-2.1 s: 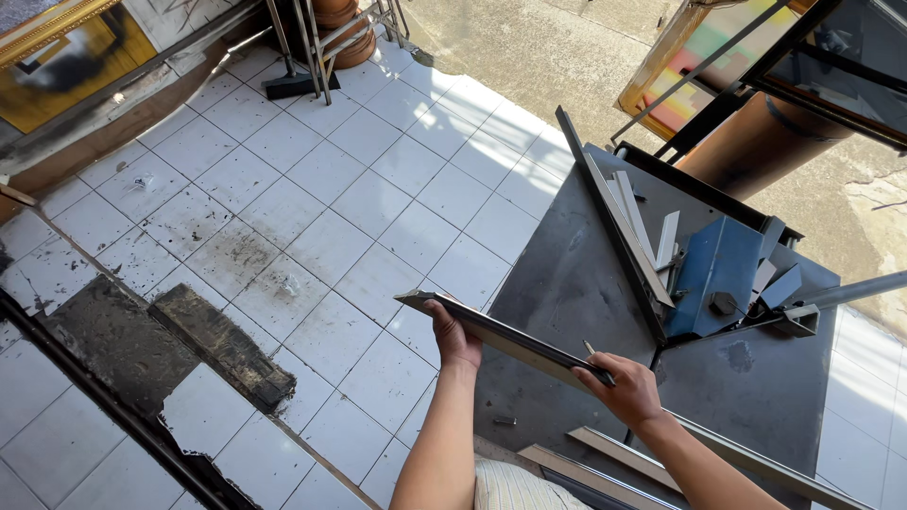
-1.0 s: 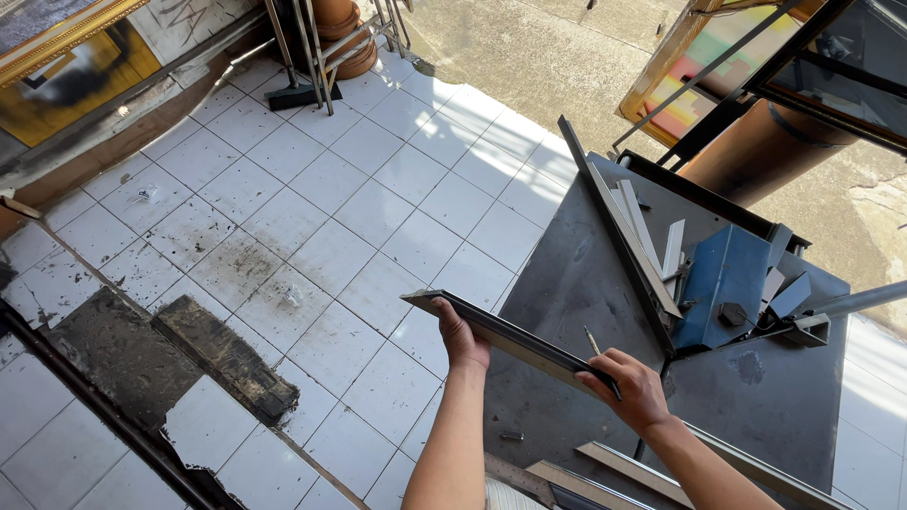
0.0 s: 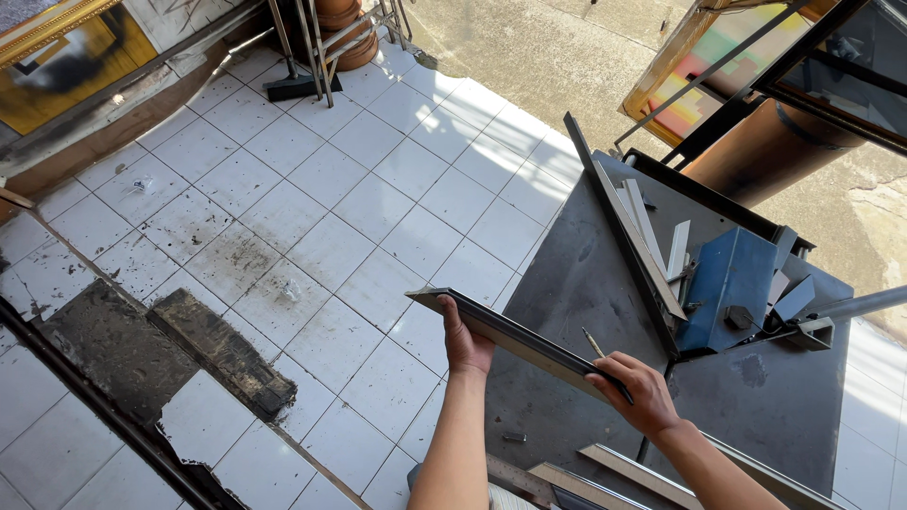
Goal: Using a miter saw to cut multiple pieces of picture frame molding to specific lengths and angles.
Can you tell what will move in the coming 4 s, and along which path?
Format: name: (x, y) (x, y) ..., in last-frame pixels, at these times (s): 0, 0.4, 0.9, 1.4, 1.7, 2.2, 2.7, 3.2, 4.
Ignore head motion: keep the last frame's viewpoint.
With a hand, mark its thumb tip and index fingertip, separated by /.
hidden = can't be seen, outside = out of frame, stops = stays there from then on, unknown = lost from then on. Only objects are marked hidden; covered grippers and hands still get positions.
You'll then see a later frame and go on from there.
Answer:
long patterned frame molding strip: (706, 442) (708, 442) (708, 439) (711, 434) (715, 435) (752, 453) (804, 473) (762, 459) (775, 463)
short dark mitered molding piece: (533, 340) (535, 338) (536, 335) (538, 325) (538, 322) (555, 333) (539, 333) (528, 337) (537, 340)
dark pen: (601, 354) (603, 354) (607, 351) (612, 345) (614, 345) (665, 383) (729, 406) (708, 397) (689, 385)
left hand: (443, 300)/(464, 299) (444, 298)/(466, 297) (446, 290)/(468, 286) (451, 280)/(464, 275) (453, 277)/(462, 272) (451, 262)/(456, 267) (459, 265)/(454, 266) (449, 273)/(437, 275) (460, 273)/(445, 274)
right hand: (589, 380)/(590, 369) (592, 379)/(592, 368) (594, 377)/(592, 364) (595, 371)/(598, 353) (595, 371)/(599, 349) (640, 393)/(649, 378) (723, 397)/(717, 376) (670, 370)/(673, 385) (654, 372)/(654, 400)

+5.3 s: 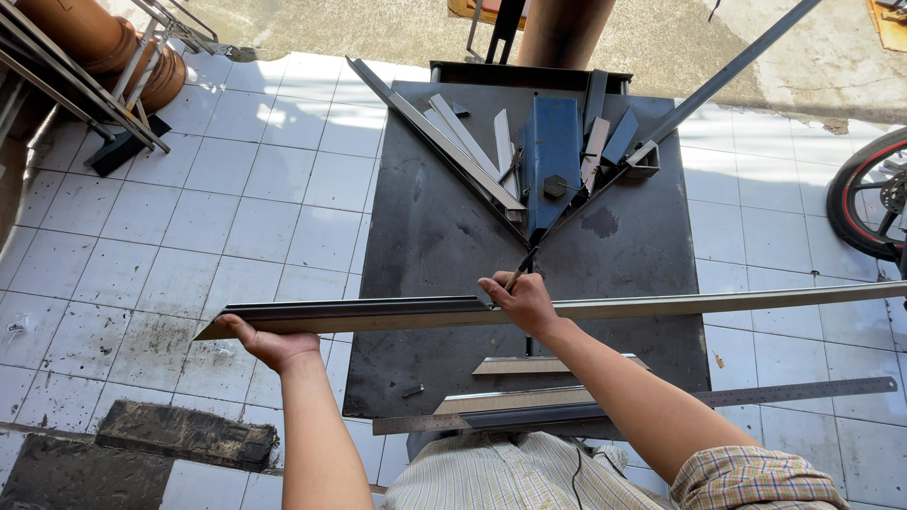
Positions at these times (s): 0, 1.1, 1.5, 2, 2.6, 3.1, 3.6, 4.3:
long patterned frame molding strip: (595, 307) (594, 309) (594, 311) (595, 311) (595, 310) (593, 310) (594, 309) (537, 317)
short dark mitered molding piece: (354, 307) (351, 309) (351, 310) (351, 311) (351, 308) (350, 309) (347, 307) (313, 309)
dark pen: (519, 272) (516, 273) (514, 274) (514, 274) (513, 276) (512, 274) (512, 271) (404, 299)
left hand: (211, 300)/(236, 298) (206, 305)/(232, 303) (204, 305)/(229, 304) (201, 309)/(227, 307) (202, 305)/(227, 302) (201, 305)/(227, 304) (198, 304)/(225, 303) (170, 307)/(213, 295)
right hand: (483, 277)/(495, 300) (482, 277)/(493, 302) (482, 277)/(493, 302) (481, 278)/(493, 303) (481, 277)/(493, 303) (481, 276)/(491, 301) (479, 275)/(490, 300) (364, 293)/(364, 274)

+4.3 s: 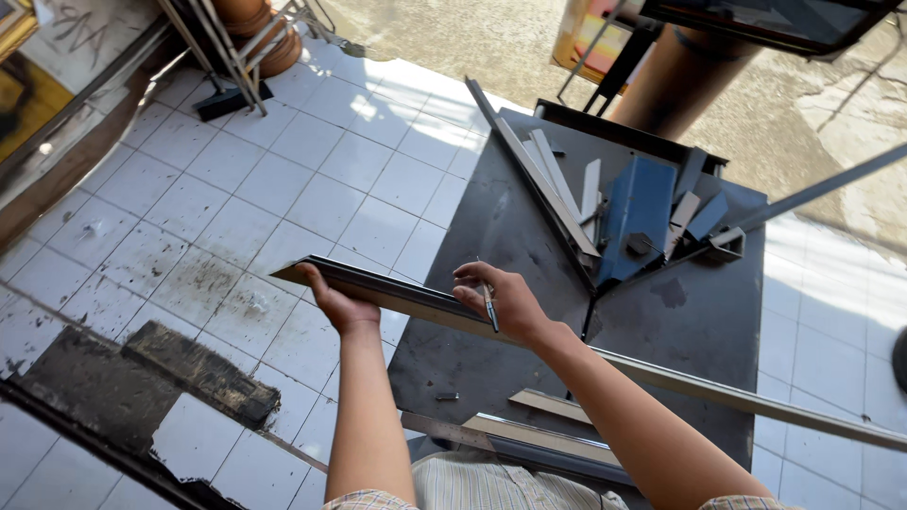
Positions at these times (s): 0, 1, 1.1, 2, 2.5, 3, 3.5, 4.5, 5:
long patterned frame molding strip: (609, 361) (378, 309) (376, 307) (550, 354) (620, 359) (608, 358) (608, 357) (613, 355) (594, 354)
short dark mitered molding piece: (404, 288) (356, 291) (357, 290) (380, 290) (367, 299) (360, 304) (355, 303) (402, 314) (523, 385)
dark pen: (489, 305) (383, 315) (384, 315) (450, 313) (570, 323) (548, 307) (542, 308) (527, 364) (625, 422)
left hand: (293, 246)/(316, 248) (278, 287)/(303, 284) (273, 285)/(303, 281) (260, 263)/(289, 261) (254, 260)/(286, 269) (250, 274)/(282, 280) (248, 270)/(279, 276) (239, 275)/(286, 269) (239, 281)/(286, 275)
right hand: (456, 288)/(458, 271) (347, 309)/(347, 300) (349, 307)/(347, 300) (422, 312)/(424, 294) (555, 297)/(533, 295) (515, 300)/(517, 326) (508, 302)/(513, 328) (511, 343)/(507, 336) (604, 403)/(612, 386)

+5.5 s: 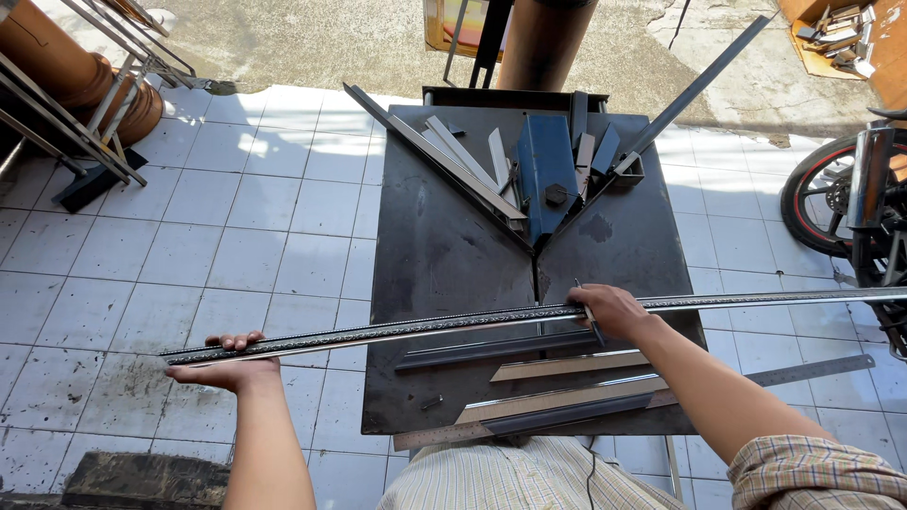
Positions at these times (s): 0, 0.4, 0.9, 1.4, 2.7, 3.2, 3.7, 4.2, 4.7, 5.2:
long patterned frame molding strip: (546, 313) (539, 284) (542, 285) (548, 292) (601, 271) (600, 262) (593, 256) (595, 234) (743, 259) (747, 257)
dark pen: (591, 317) (591, 286) (539, 276) (552, 292) (640, 279) (624, 283) (622, 277) (615, 250) (620, 276) (620, 272)
short patterned molding piece: hidden hidden hidden hidden hidden hidden hidden hidden (409, 270) (503, 298)
left hand: (172, 367)/(213, 344) (215, 300)/(232, 301) (343, 246)/(355, 252) (379, 222)/(380, 231) (489, 278)/(483, 268) (483, 263)/(478, 252) (481, 256)/(476, 248) (479, 231)/(474, 223) (468, 288)/(478, 275) (560, 304)/(550, 298)
right hand: (575, 322)/(566, 304) (574, 291)/(562, 277) (520, 291)/(542, 297) (537, 300)/(555, 308) (613, 276)/(613, 268) (607, 269)/(608, 260) (605, 261)/(604, 258) (600, 240)/(601, 237) (605, 266)/(606, 263) (604, 266)/(606, 261)

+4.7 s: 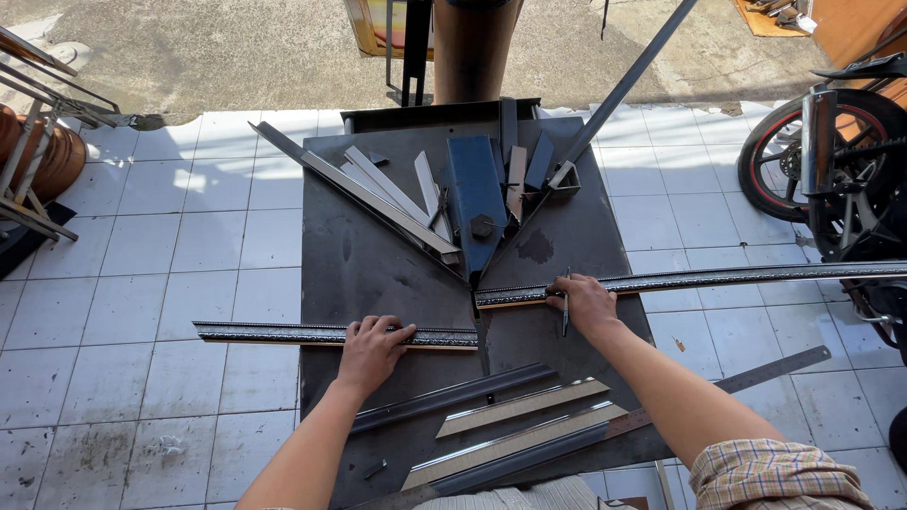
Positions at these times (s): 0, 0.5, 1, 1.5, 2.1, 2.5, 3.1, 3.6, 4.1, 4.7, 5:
long patterned frame molding strip: (687, 279) (690, 278) (665, 289) (629, 297) (596, 305) (564, 303) (557, 303) (548, 301) (546, 298) (543, 263) (545, 289)
dark pen: (565, 306) (564, 303) (498, 333) (583, 353) (560, 338) (557, 331) (530, 339) (557, 318) (561, 314) (546, 273) (555, 301)
short patterned molding piece: (336, 334) (440, 352) (445, 353) (448, 360) (427, 352) (363, 338) (338, 336) (334, 335) (337, 331) (332, 294) (335, 322)
left hand: (402, 345)/(412, 328) (500, 354)/(489, 348) (450, 335)/(448, 320) (350, 342)/(350, 339) (441, 359)/(442, 335) (367, 347)/(371, 318) (432, 337)/(436, 310) (430, 337)/(434, 311) (432, 333)/(436, 309) (424, 298)/(426, 278) (428, 328)/(431, 306)
right hand: (548, 297)/(550, 292) (547, 298)/(549, 292) (479, 321)/(482, 311) (550, 351)/(549, 318) (534, 337)/(532, 314) (536, 326)/(532, 303) (521, 318)/(504, 309) (541, 307)/(545, 301) (547, 296)/(551, 296) (535, 261)/(540, 264) (539, 293)/(548, 291)

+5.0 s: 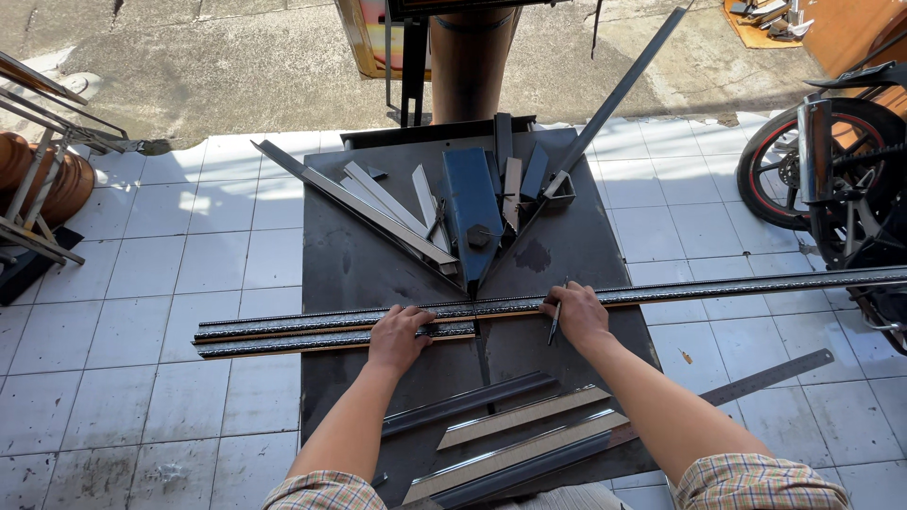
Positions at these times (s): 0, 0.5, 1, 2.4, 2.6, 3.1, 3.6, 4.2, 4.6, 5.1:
long patterned frame molding strip: (546, 302) (696, 297) (674, 315) (380, 265) (170, 305) outside outside outside outside outside
dark pen: (556, 315) (582, 334) (557, 327) (479, 333) (486, 353) outside outside outside outside outside
short patterned molding piece: (336, 340) (344, 377) (381, 384) (368, 413) stops
short patterned molding piece: hidden (344, 358) (381, 364) (364, 394) stops
left hand: (429, 344)/(432, 321) (440, 378)/(443, 354) (481, 377)/(481, 354) (374, 252)/(362, 249) (203, 285)/(200, 289) outside outside outside outside outside
right hand: (540, 306)/(548, 304) (562, 328)/(558, 302) (530, 324)/(520, 290) (454, 309)/(445, 270) (454, 360)/(449, 317) outside outside outside outside outside

